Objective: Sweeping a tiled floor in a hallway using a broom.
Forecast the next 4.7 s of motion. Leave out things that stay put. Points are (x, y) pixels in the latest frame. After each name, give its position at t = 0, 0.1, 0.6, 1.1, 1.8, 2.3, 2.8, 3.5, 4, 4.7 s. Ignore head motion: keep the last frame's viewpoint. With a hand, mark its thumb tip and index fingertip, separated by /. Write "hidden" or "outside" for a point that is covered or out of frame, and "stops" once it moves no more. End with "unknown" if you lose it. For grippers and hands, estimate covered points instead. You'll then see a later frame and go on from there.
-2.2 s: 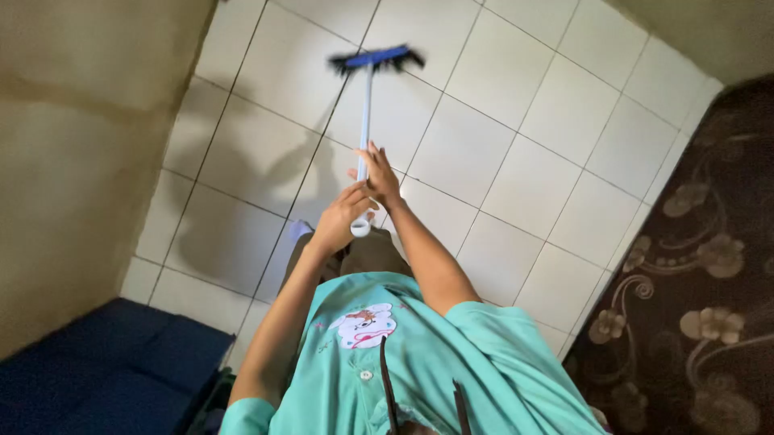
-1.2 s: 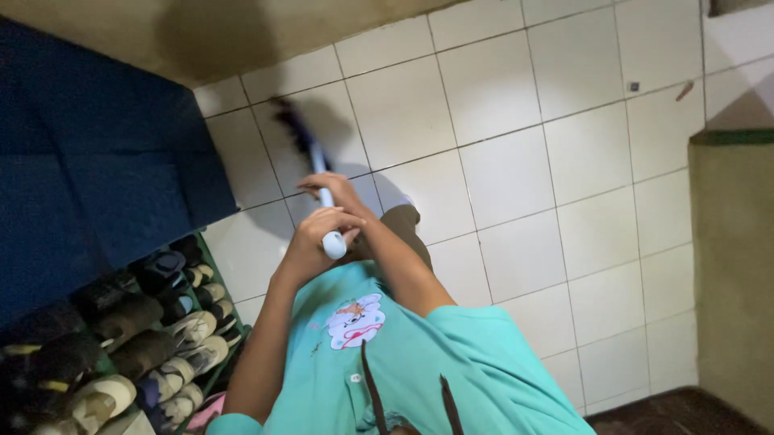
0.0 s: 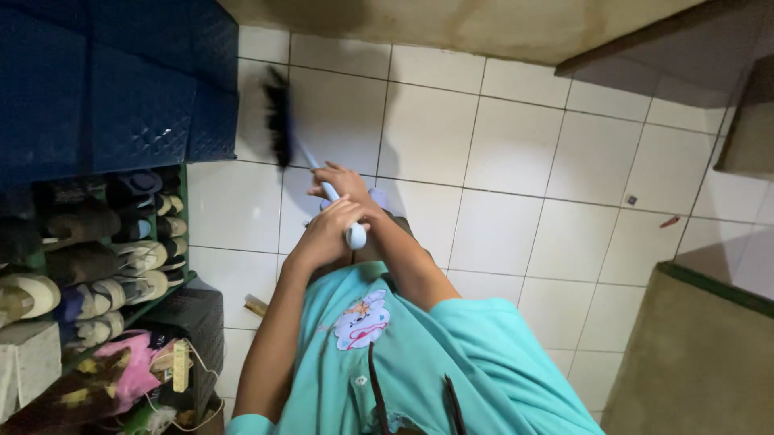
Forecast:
broom with blue head and pale handle: (312, 164) (338, 159) (454, 160) (271, 147) (245, 130) (390, 161) (266, 141) (269, 65) (431, 56) (372, 34)
left hand: (362, 228)/(373, 215) (375, 238)/(382, 227) (414, 223)/(422, 205) (364, 216)/(377, 198) (306, 209)/(317, 199) (345, 218)/(354, 210) (326, 236)/(326, 220) (333, 138)/(342, 122) (426, 115)/(432, 106) (452, 118)/(465, 101)
right hand: (309, 192)/(314, 180) (331, 195)/(331, 181) (413, 173)/(423, 176) (283, 163)/(297, 170) (261, 154)/(269, 151) (368, 176)/(378, 173) (278, 162)/(286, 166) (277, 98)/(287, 98) (412, 90)/(418, 79) (354, 82)/(367, 94)

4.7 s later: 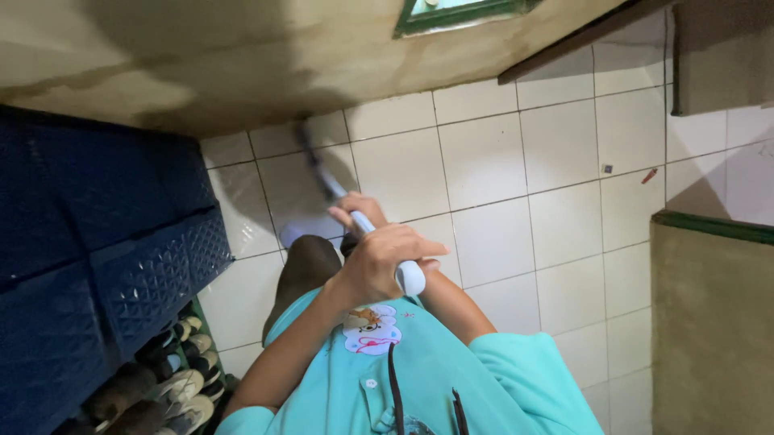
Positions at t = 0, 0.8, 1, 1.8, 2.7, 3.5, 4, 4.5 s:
broom with blue head and pale handle: (335, 190) (441, 169) (405, 171) (237, 197) (422, 167) (263, 277) (280, 265) (418, 228)
left hand: (429, 263)/(435, 250) (409, 234)/(414, 221) (419, 242)/(427, 227) (325, 241)/(330, 228) (402, 247)/(407, 235) (337, 317)/(346, 305) (336, 318)/(351, 308) (433, 308)/(438, 299)
right hand: (330, 213)/(344, 216) (403, 187)/(416, 192) (380, 192)/(396, 199) (256, 218)/(269, 214) (399, 190)/(404, 183) (270, 283)/(286, 281) (283, 279)/(291, 273) (399, 239)/(405, 234)

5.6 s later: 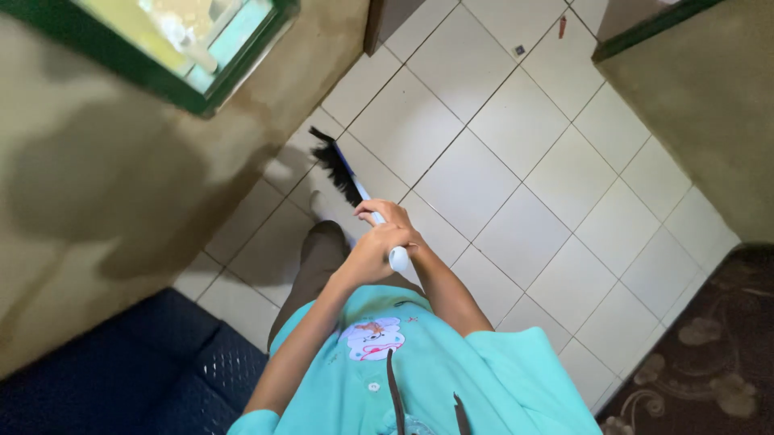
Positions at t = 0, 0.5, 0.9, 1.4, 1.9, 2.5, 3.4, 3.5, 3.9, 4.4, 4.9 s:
broom with blue head and pale handle: (365, 197) (406, 105) (400, 75) (434, 95) (467, 29) (397, 64) (410, 44) (388, 68) (425, 51) (469, 45) (430, 48)
left hand: (408, 252)/(412, 243) (398, 162)/(400, 156) (449, 168)/(457, 149) (437, 156)/(442, 150) (501, 84)/(517, 57) (455, 99)/(460, 90) (513, 72)/(521, 55) (491, 71)/(495, 58) (464, 106)/(476, 92) (489, 99)/(498, 88) (507, 47)/(516, 32)
right hand: (360, 216)/(358, 211) (397, 132)/(390, 132) (383, 119)/(393, 119) (409, 124)/(417, 118) (436, 70)/(440, 69) (383, 98)/(391, 94) (397, 94)/(405, 76) (391, 112)/(390, 88) (408, 85)/(420, 84) (440, 76)/(450, 79) (431, 91)/(414, 79)

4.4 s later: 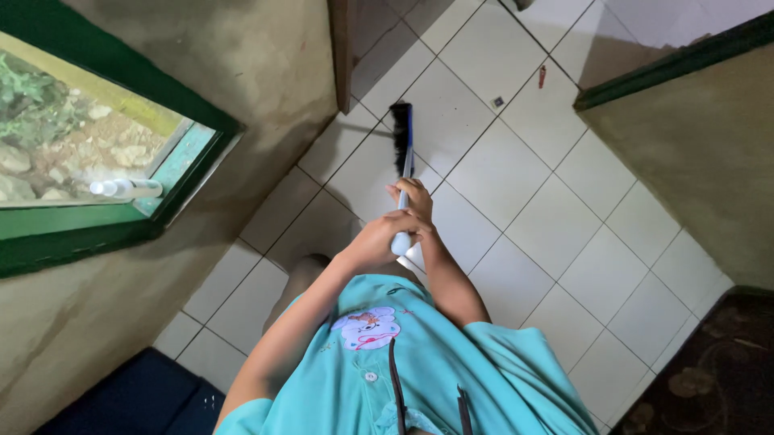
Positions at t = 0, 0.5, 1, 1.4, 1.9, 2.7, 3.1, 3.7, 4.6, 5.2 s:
broom with blue head and pale handle: (408, 172) (357, 195) (425, 169) (445, 172) (426, 174) (460, 109) (448, 82) (441, 90) (470, 211) (570, 196)
left hand: (418, 241)/(427, 230) (415, 225)/(422, 215) (422, 222)/(427, 216) (464, 241)/(479, 229) (449, 213)/(459, 202) (487, 65)/(489, 68) (479, 79)/(498, 70) (473, 35)/(496, 40) (485, 218)/(491, 221) (562, 222)/(593, 221)
right hand: (388, 187)/(398, 189) (373, 212)/(356, 200) (393, 185)/(403, 187) (405, 194)/(412, 188) (408, 184)/(402, 182) (425, 110)/(426, 103) (402, 118)/(411, 86) (405, 110)/(408, 102) (455, 195)/(445, 203) (512, 178)/(508, 187)

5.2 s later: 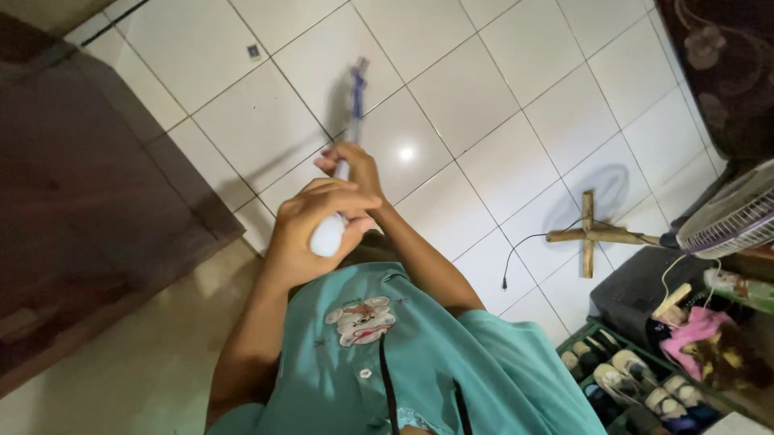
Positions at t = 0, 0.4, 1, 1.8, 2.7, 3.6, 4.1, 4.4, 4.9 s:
broom with blue head and pale handle: (351, 139) (415, 192) (309, 108) (269, 127) (248, 119) (203, 183) (220, 130) (209, 86) (208, 208)
left hand: (367, 224)/(371, 202) (407, 201)/(409, 196) (371, 172)/(374, 162) (319, 184)/(322, 175) (300, 175)/(306, 164) (178, 87)/(130, 101) (266, 120)/(247, 117) (255, 110)/(229, 104) (238, 146)/(219, 143)
right hand: (324, 162)/(335, 164) (401, 194)/(404, 185) (298, 127)/(312, 131) (268, 147)/(281, 147) (260, 145)/(259, 140) (224, 163)/(216, 186) (250, 158)/(246, 158) (243, 121)/(240, 117) (248, 177)/(228, 200)

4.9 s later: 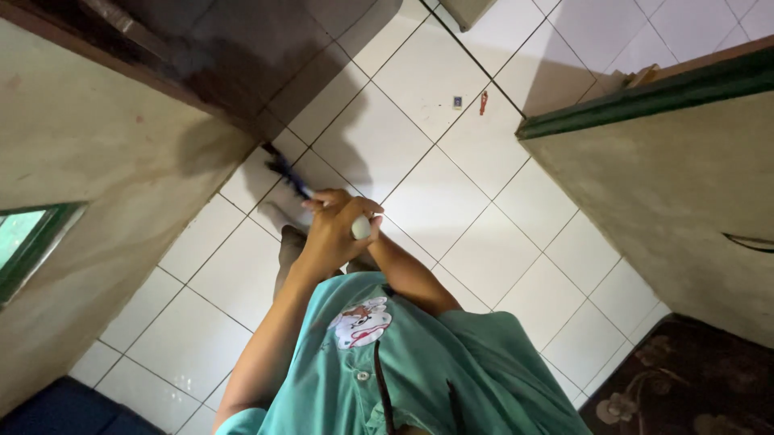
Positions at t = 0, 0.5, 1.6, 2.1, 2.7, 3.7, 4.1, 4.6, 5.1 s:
broom with blue head and pale handle: (311, 195) (418, 161) (355, 146) (436, 140) (418, 170) (510, 60) (513, 90) (606, 23) (577, 58)
left hand: (376, 222)/(376, 210) (405, 229)/(405, 217) (383, 203)/(380, 187) (436, 207)/(438, 189) (455, 220)/(457, 208) (537, 106)/(533, 73) (508, 135)/(504, 123) (613, 66)/(625, 41) (589, 89)/(600, 72)
right hand: (346, 218)/(320, 197) (389, 179)/(396, 176) (345, 167)/(348, 159) (410, 160)/(414, 153) (394, 179)/(391, 170) (476, 79)/(484, 83) (481, 102)/(481, 107) (565, 54)/(561, 46) (532, 70)/(530, 79)

